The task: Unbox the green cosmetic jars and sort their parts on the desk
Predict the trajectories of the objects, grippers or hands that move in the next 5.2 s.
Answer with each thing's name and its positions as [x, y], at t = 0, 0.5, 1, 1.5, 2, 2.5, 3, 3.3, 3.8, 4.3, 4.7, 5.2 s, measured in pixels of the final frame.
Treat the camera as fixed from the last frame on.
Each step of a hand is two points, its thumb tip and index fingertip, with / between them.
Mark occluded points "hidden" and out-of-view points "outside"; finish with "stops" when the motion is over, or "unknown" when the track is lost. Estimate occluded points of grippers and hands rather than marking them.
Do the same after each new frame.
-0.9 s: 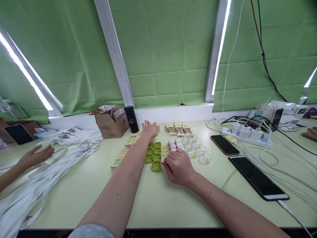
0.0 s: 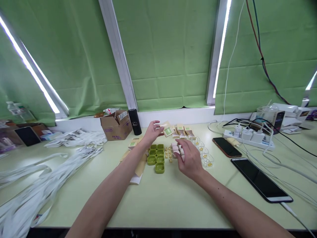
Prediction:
kraft carton with green label: [167, 130] [172, 152] [168, 151] [166, 152] [166, 151] [167, 151] [168, 154] [168, 154] [168, 153] [167, 152] stops
left hand: [165, 126]/[160, 123] [164, 145]/[165, 141] [166, 151]/[168, 145] [164, 155]/[162, 148] [161, 156]/[167, 152] [161, 157]/[168, 150] [163, 159]/[169, 149] [164, 159]/[168, 149] [167, 159]/[167, 149] [167, 159]/[168, 143] [166, 158]/[165, 142] [165, 157]/[165, 142]
right hand: [177, 152]/[176, 140] [173, 158]/[174, 141] [173, 159]/[176, 139] [175, 154]/[175, 143] [177, 156]/[174, 146] [176, 156]/[173, 143] [175, 157]/[174, 144] [175, 156]/[174, 144] [181, 148]/[181, 139] [186, 151]/[175, 146] [182, 151]/[175, 149] [175, 152]/[173, 151]

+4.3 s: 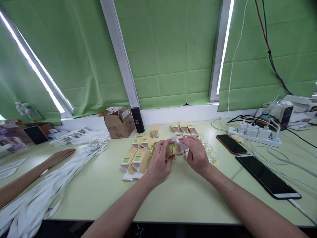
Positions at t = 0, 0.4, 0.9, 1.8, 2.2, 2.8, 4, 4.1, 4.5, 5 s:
kraft carton with green label: [171, 148] [169, 148] [169, 149] [168, 148] [168, 148] [167, 148] [164, 142] [164, 141] stops
clear outer jar shell: hidden hidden hidden [176, 146] [179, 150] [175, 164] [182, 175] [180, 169] [179, 168] [179, 171]
green square jar lid: hidden [171, 147] [172, 147] [180, 144] [181, 148] [176, 161] [185, 175] [183, 164] [179, 162] [179, 165]
left hand: [171, 155]/[171, 140] [169, 154]/[169, 138] [168, 154]/[169, 139] [164, 153]/[170, 139] [163, 153]/[171, 139] [169, 153]/[175, 142] [158, 149]/[163, 134] [160, 147]/[161, 133] [163, 145]/[155, 131] [161, 142]/[157, 134]
right hand: [190, 148]/[179, 142] [186, 147]/[179, 145] [178, 149]/[177, 147] [183, 141]/[184, 143] [185, 142]/[186, 145] [177, 152]/[181, 156] [183, 166]/[183, 170] [181, 156]/[183, 160] [177, 155]/[178, 158] [177, 158]/[178, 161]

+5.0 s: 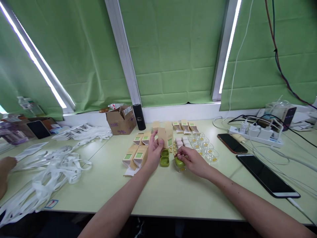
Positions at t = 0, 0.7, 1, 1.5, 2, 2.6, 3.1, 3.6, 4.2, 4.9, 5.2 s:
kraft carton with green label: [165, 137] [167, 136] [169, 139] [175, 137] [173, 137] [172, 139] [174, 136] [175, 137] [176, 140] [174, 141] [168, 136]
left hand: [163, 139]/[158, 131] [162, 139]/[164, 133] [163, 139]/[163, 134] [171, 146]/[169, 135] [172, 147]/[169, 136] [171, 151]/[168, 137] [173, 148]/[168, 137] [170, 145]/[169, 137] [167, 143]/[166, 134] [171, 143]/[170, 141] [162, 141]/[162, 139]
right hand: [179, 155]/[179, 158] [178, 154]/[176, 152] [174, 140]/[173, 139] [179, 139]/[176, 140] [177, 142]/[176, 139] [176, 143]/[175, 139] [178, 141]/[178, 138] [178, 140]/[175, 142] [179, 138]/[175, 140] [178, 139]/[175, 141] [180, 140]/[181, 135]

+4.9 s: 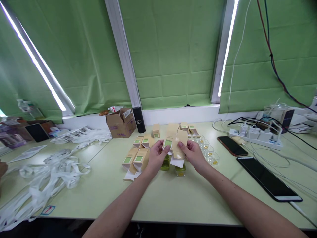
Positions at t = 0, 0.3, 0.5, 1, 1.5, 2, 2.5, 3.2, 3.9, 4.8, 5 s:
kraft carton with green label: [175, 143] [168, 139] [172, 145] [164, 132] [166, 128] [169, 130] stops
clear outer jar shell: [180, 173] [180, 173] [180, 173] [180, 173] [180, 173] [180, 173] [180, 173] [180, 173] [178, 151] [183, 148] [182, 151]
green square jar lid: [180, 169] [180, 169] [180, 169] [180, 169] [180, 169] [180, 169] [180, 169] [180, 169] [174, 152] [180, 146] [179, 149]
left hand: [171, 146]/[170, 144] [163, 144]/[162, 142] [160, 147]/[167, 147] [161, 139]/[159, 138] [165, 126]/[161, 126] [170, 131]/[165, 128] [174, 133]/[169, 128] [176, 170]/[184, 154] [175, 152]/[174, 148] [171, 149]/[173, 151] [173, 151]/[173, 151]
right hand: [178, 142]/[176, 144] [181, 142]/[181, 138] [185, 141]/[185, 137] [190, 138]/[190, 136] [189, 154]/[186, 151] [188, 157]/[184, 153] [188, 158]/[182, 153] [190, 153]/[187, 149] [179, 161]/[180, 148] [188, 152]/[187, 144] [183, 158]/[182, 145]

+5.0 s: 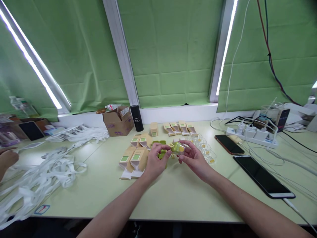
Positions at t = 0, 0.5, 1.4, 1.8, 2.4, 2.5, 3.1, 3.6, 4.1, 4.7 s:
clear outer jar shell: [179, 149] [178, 152] [178, 151] [184, 148] [200, 159] [200, 160] [202, 161] stops
green square jar lid: [176, 147] [171, 152] [160, 144] [156, 143] [156, 143] [156, 143] [157, 144] [157, 146] [161, 149] [163, 152]
white inner jar cup: hidden hidden [165, 146] [160, 142] [160, 142] [160, 142] [162, 143] [162, 145] [166, 150] [170, 152]
green square jar collar: hidden hidden [162, 145] [158, 143] [158, 143] [158, 143] [159, 144] [159, 146] [163, 149] [166, 152]
left hand: [170, 150]/[170, 150] [169, 151]/[169, 153] [159, 142]/[156, 145] [157, 142]/[154, 144] [157, 142]/[154, 144] [157, 142]/[154, 144] [159, 144]/[156, 146] [161, 146]/[157, 145] [164, 147]/[160, 149] [165, 147]/[162, 147]
right hand: [180, 156]/[180, 144] [177, 161]/[179, 142] [180, 157]/[179, 144] [186, 151]/[186, 141] [203, 158]/[202, 162] [204, 159]/[203, 162] [200, 152]/[197, 147] [168, 150]/[168, 139] [173, 156]/[169, 143] [171, 155]/[166, 148]

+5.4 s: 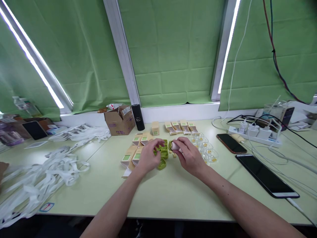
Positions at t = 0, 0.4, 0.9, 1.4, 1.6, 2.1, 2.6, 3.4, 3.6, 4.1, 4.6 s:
green square jar lid: [158, 151] [157, 163] hidden hidden hidden hidden hidden hidden hidden hidden hidden
white inner jar cup: [175, 146] [177, 143] [177, 143] [176, 144] [177, 144] [175, 146] [173, 146] [179, 141] [183, 137] [181, 141] [179, 150]
green square jar collar: [170, 146] [172, 143] [173, 143] [172, 142] [172, 143] [170, 145] [169, 145] [172, 144] [169, 142] [165, 139] [165, 139]
left hand: [162, 153]/[165, 145] [156, 166]/[160, 169] [164, 165]/[163, 169] [172, 145]/[174, 137] [173, 144]/[176, 139] [171, 148]/[174, 141] [169, 147]/[174, 142] [172, 148]/[172, 140] [169, 146]/[168, 137] [165, 142]/[163, 134] [165, 143]/[163, 134]
right hand: [176, 150]/[171, 141] [177, 147]/[174, 139] [177, 147]/[174, 140] [177, 148]/[173, 139] [177, 147]/[173, 138] [176, 150]/[171, 142] [176, 149]/[170, 142] [181, 141]/[178, 139] [187, 136]/[182, 135] [179, 145]/[178, 137] [185, 153]/[178, 150]

